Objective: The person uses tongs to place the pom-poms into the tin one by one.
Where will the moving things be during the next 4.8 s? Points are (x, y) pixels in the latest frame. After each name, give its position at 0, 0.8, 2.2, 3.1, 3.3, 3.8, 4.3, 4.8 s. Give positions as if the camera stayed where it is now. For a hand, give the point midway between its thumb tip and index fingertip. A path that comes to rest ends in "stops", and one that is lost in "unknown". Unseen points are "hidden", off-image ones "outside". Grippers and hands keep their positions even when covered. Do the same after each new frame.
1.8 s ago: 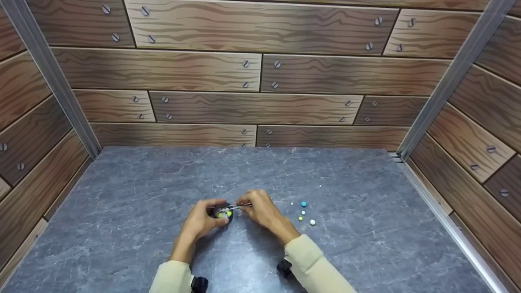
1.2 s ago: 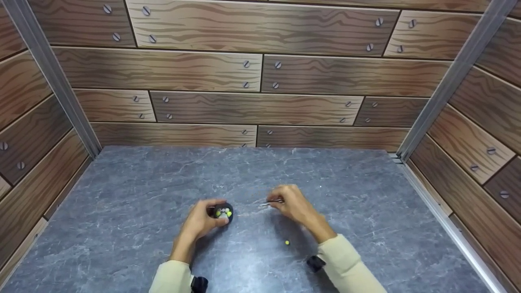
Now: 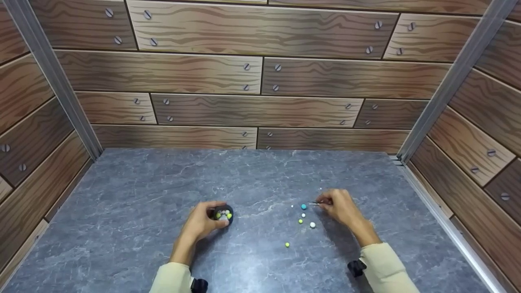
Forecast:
metal tongs: (319, 203) (318, 205) (304, 203) (274, 199) (266, 200) (243, 208) (238, 209) (248, 204)
teal pom-pom: (304, 206) (304, 206) (290, 204) (259, 201) (250, 202) (228, 212) (224, 215) (223, 216)
right hand: (324, 205) (323, 208) (312, 205) (282, 201) (274, 202) (251, 209) (247, 211) (258, 206)

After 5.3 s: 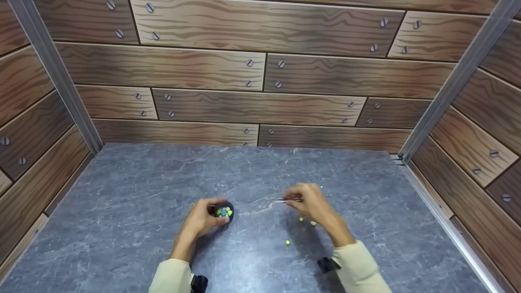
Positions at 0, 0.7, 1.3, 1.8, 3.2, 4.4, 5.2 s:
metal tongs: (287, 200) (319, 212) (323, 218) (327, 220) (326, 219) (301, 212) (270, 207)
large white pom-pom: (313, 223) (313, 223) (313, 223) (313, 223) (312, 223) (287, 216) (258, 211)
right hand: (292, 203) (323, 214) (329, 220) (334, 221) (334, 221) (308, 214) (279, 209)

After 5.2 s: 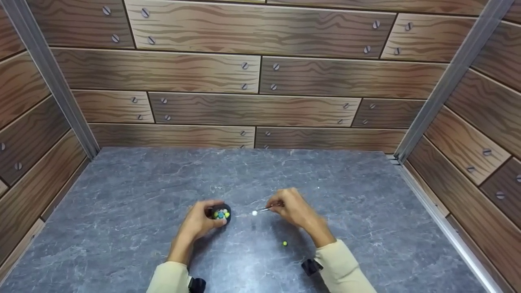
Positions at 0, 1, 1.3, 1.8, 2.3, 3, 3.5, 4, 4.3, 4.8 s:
metal tongs: (267, 208) (241, 209) (238, 211) (244, 209) (253, 207) (295, 207) (311, 208) stops
large white pom-pom: (255, 212) (227, 213) (225, 214) (226, 214) hidden hidden hidden hidden hidden hidden
right hand: (276, 210) (248, 211) (246, 212) (250, 211) (260, 209) (298, 209) (317, 210) stops

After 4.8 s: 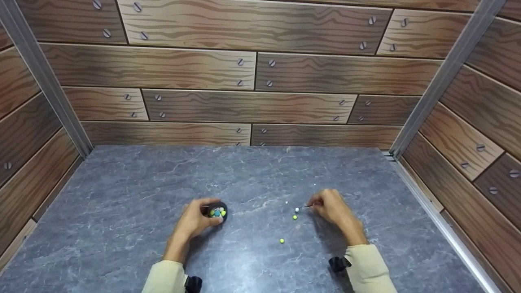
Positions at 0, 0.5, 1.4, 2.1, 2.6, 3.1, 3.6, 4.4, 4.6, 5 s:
metal tongs: (309, 206) (306, 207) (273, 202) (244, 205) (233, 207) (229, 209) (231, 206) (282, 201) (295, 204) (305, 210)
small white pom-pom: (297, 209) (294, 209) (261, 206) (231, 208) (221, 212) (220, 212) hidden hidden hidden hidden
right hand: (316, 209) (314, 208) (281, 204) (253, 206) (241, 208) (237, 210) (239, 208) (286, 204) (298, 207) (310, 212)

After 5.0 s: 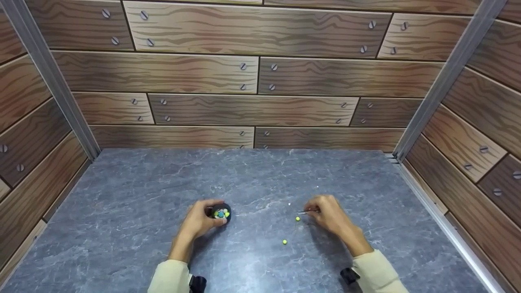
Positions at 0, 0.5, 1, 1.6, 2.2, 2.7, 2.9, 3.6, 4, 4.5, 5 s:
metal tongs: (308, 212) (311, 214) (310, 213) (299, 208) (280, 204) (261, 203) (254, 205) (240, 210) (243, 208) (258, 206) (286, 210)
yellow-green pom-pom: (298, 219) (298, 219) (297, 217) (285, 212) (268, 209) (247, 208) (240, 209) (223, 216) hidden hidden hidden
right hand: (313, 214) (316, 217) (316, 215) (305, 209) (287, 207) (267, 205) (261, 205) (247, 210) (249, 210) (263, 208) (289, 213)

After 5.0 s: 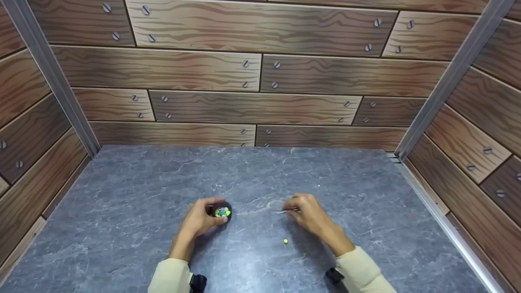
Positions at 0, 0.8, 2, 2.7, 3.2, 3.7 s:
metal tongs: (287, 210) (303, 233) (255, 207) (240, 206) (263, 200) (304, 192)
yellow-green pom-pom: (286, 241) (286, 241) (239, 211) (225, 212) hidden hidden
right hand: (291, 213) (305, 235) (260, 208) (247, 208) (270, 202) (311, 196)

